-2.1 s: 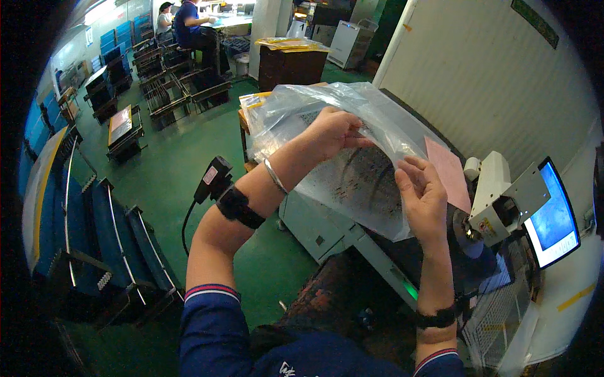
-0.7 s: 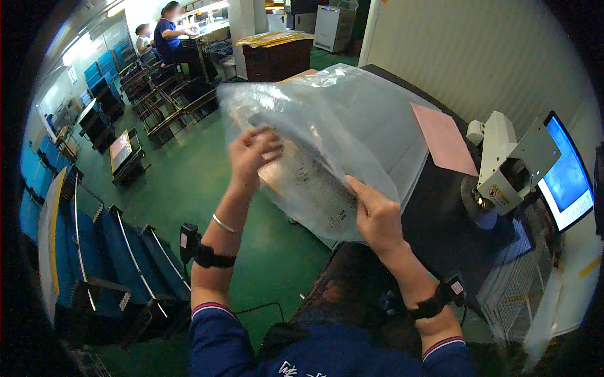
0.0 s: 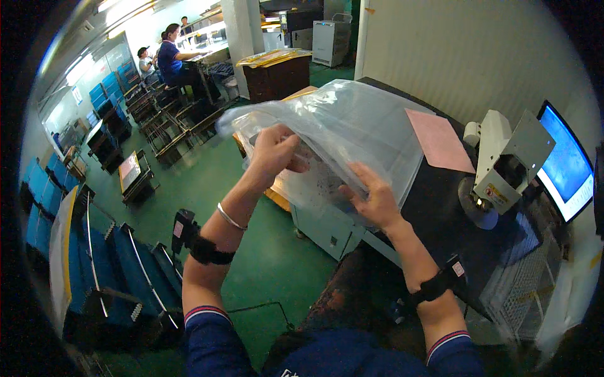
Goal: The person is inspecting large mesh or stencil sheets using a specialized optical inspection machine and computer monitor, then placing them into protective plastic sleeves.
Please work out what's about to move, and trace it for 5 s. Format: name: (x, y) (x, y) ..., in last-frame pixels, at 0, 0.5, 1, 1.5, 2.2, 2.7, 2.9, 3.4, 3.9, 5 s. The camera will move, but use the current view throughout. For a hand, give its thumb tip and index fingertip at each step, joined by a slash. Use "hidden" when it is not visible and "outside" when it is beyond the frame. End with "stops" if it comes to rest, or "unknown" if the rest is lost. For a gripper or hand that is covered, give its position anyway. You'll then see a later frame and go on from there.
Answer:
clear plastic sleeve with sheets: (307, 151) (329, 127) (315, 154) (324, 140) (330, 153) (337, 156) stops
transparent film with black marks: (311, 179) (315, 164) (302, 183) (293, 184) (267, 213) (234, 234) (304, 134) (520, 157) (528, 150) (402, 269)
left hand: (297, 138)/(302, 140) (283, 142)/(290, 140) (263, 192)/(266, 188) (261, 181)/(263, 174) (207, 207)/(211, 207) (185, 249)/(193, 227) (212, 241)/(182, 200) (207, 212)/(212, 197) (204, 180)/(207, 169) (286, 234)/(288, 236)
right hand: (353, 184)/(353, 161) (377, 159)/(380, 156) (354, 189)/(349, 173) (354, 180)/(336, 162) (371, 186)/(363, 176) (288, 251)/(275, 226) (417, 173)/(416, 132) unknown

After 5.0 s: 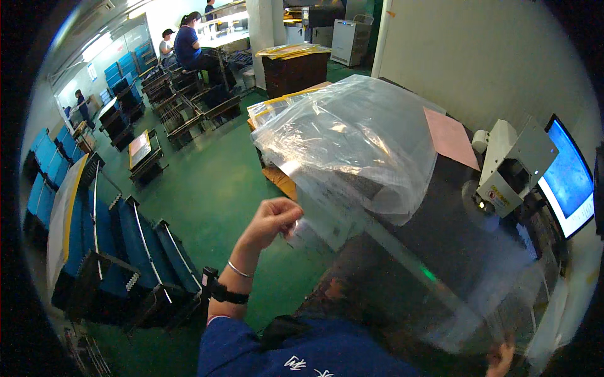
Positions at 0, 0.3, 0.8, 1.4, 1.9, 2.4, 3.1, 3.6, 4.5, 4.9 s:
clear plastic sleeve with sheets: (347, 146) (347, 146) (355, 142) (359, 133) (353, 131) stops
transparent film with black marks: (406, 259) (398, 258) (432, 283) (515, 245) (435, 202) (424, 248) (454, 227) (445, 213) (438, 202) (448, 218)
left hand: (299, 210)/(300, 213) (314, 212)/(314, 218) (309, 144)/(316, 153) (316, 112)/(323, 118) (364, 238)/(371, 190) (350, 208)/(345, 213) (411, 227)/(417, 175) (364, 188)/(363, 183) (349, 201)/(345, 197) (355, 193)/(345, 184)
right hand: (501, 351)/(503, 340) (492, 351)/(489, 348) (492, 375)/(494, 367) outside/(499, 376) (501, 340)/(504, 326) (485, 343)/(488, 335) (478, 344)/(481, 337) (476, 342)/(481, 334) (469, 342)/(476, 323) (469, 329)/(474, 317)

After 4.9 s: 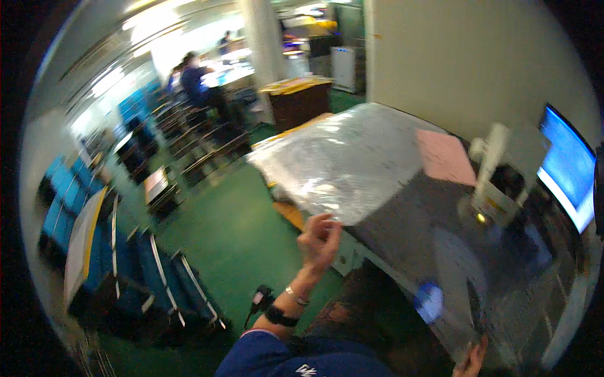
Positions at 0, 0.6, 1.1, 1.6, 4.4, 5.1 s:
transparent film with black marks: (434, 236) (393, 256) (395, 255) (396, 244) (405, 225) (385, 252)
left hand: (337, 224)/(327, 216) (267, 232)/(267, 223) (265, 222)/(258, 210) (266, 214)/(259, 202) (292, 198)/(282, 187) (255, 226)/(257, 219)
right hand: (474, 342)/(480, 329) (466, 313)/(470, 301) (461, 325)/(463, 314) (465, 316)/(467, 308) (475, 299)/(483, 289) (457, 334)/(458, 331)

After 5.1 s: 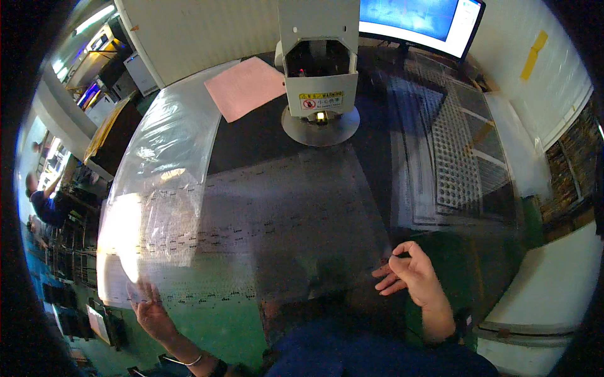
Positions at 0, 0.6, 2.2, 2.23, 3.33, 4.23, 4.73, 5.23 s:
transparent film with black marks: (245, 236) (253, 235) (250, 205) (251, 204) (200, 232) (366, 221) (403, 216) (403, 206)
left hand: (149, 300)/(145, 293) (144, 293)/(142, 289) (139, 268)/(128, 261) (140, 267)/(129, 260) (153, 277)/(145, 275) (242, 280)/(238, 272) (263, 254)/(254, 259) (302, 278)/(314, 261)
right hand: (391, 259)/(391, 249) (387, 264)/(393, 247) (393, 214)/(402, 188) (394, 213)/(403, 187) (390, 218)/(374, 195) (519, 253)/(524, 236) (523, 260)/(531, 244) (522, 253)/(527, 241)

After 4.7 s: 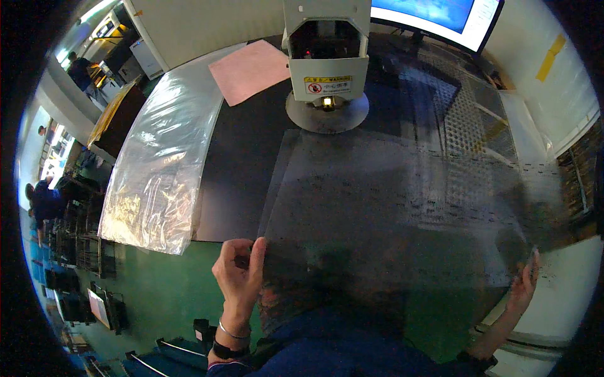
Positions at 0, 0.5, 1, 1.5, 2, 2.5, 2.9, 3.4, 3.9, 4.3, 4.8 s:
transparent film with black marks: (411, 212) (411, 201) (414, 187) (413, 183) (414, 182) (418, 185) (410, 216) (414, 215) (414, 218) (415, 210) (416, 207)
left hand: (261, 243)/(252, 249) (300, 271)/(314, 254) (301, 250)/(316, 232) (298, 245)/(315, 225) (293, 244)/(315, 224) (297, 272)/(302, 265) (268, 263)/(296, 273) (274, 252)/(261, 251) (323, 281)/(339, 261) (322, 272)/(337, 252) (323, 269)/(337, 248)
right hand: (527, 269)/(536, 252) (527, 261)/(533, 249) (526, 254)/(532, 241) (525, 251)/(531, 238) (527, 250)/(533, 238) (527, 250)/(534, 238) (526, 262)/(537, 248) (525, 266)/(539, 254) (525, 266)/(540, 253) (524, 264)/(539, 248) (525, 262)/(539, 246)

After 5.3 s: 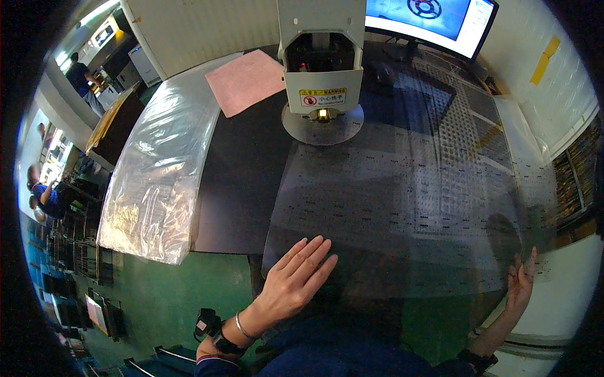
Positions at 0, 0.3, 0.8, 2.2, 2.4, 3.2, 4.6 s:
transparent film with black marks: (411, 215) (411, 214) (400, 229) (186, 174) (184, 167) (170, 111) (244, 235)
left hand: (316, 275)/(334, 257) (330, 291)/(342, 272) (234, 264)/(235, 272) (116, 323)/(102, 301) (113, 292)/(64, 269) (136, 282)/(132, 259) (147, 301)/(142, 292)
right hand: (522, 266)/(535, 248) (523, 264)/(535, 247) (520, 267)/(531, 251) (518, 179)/(520, 150) unknown

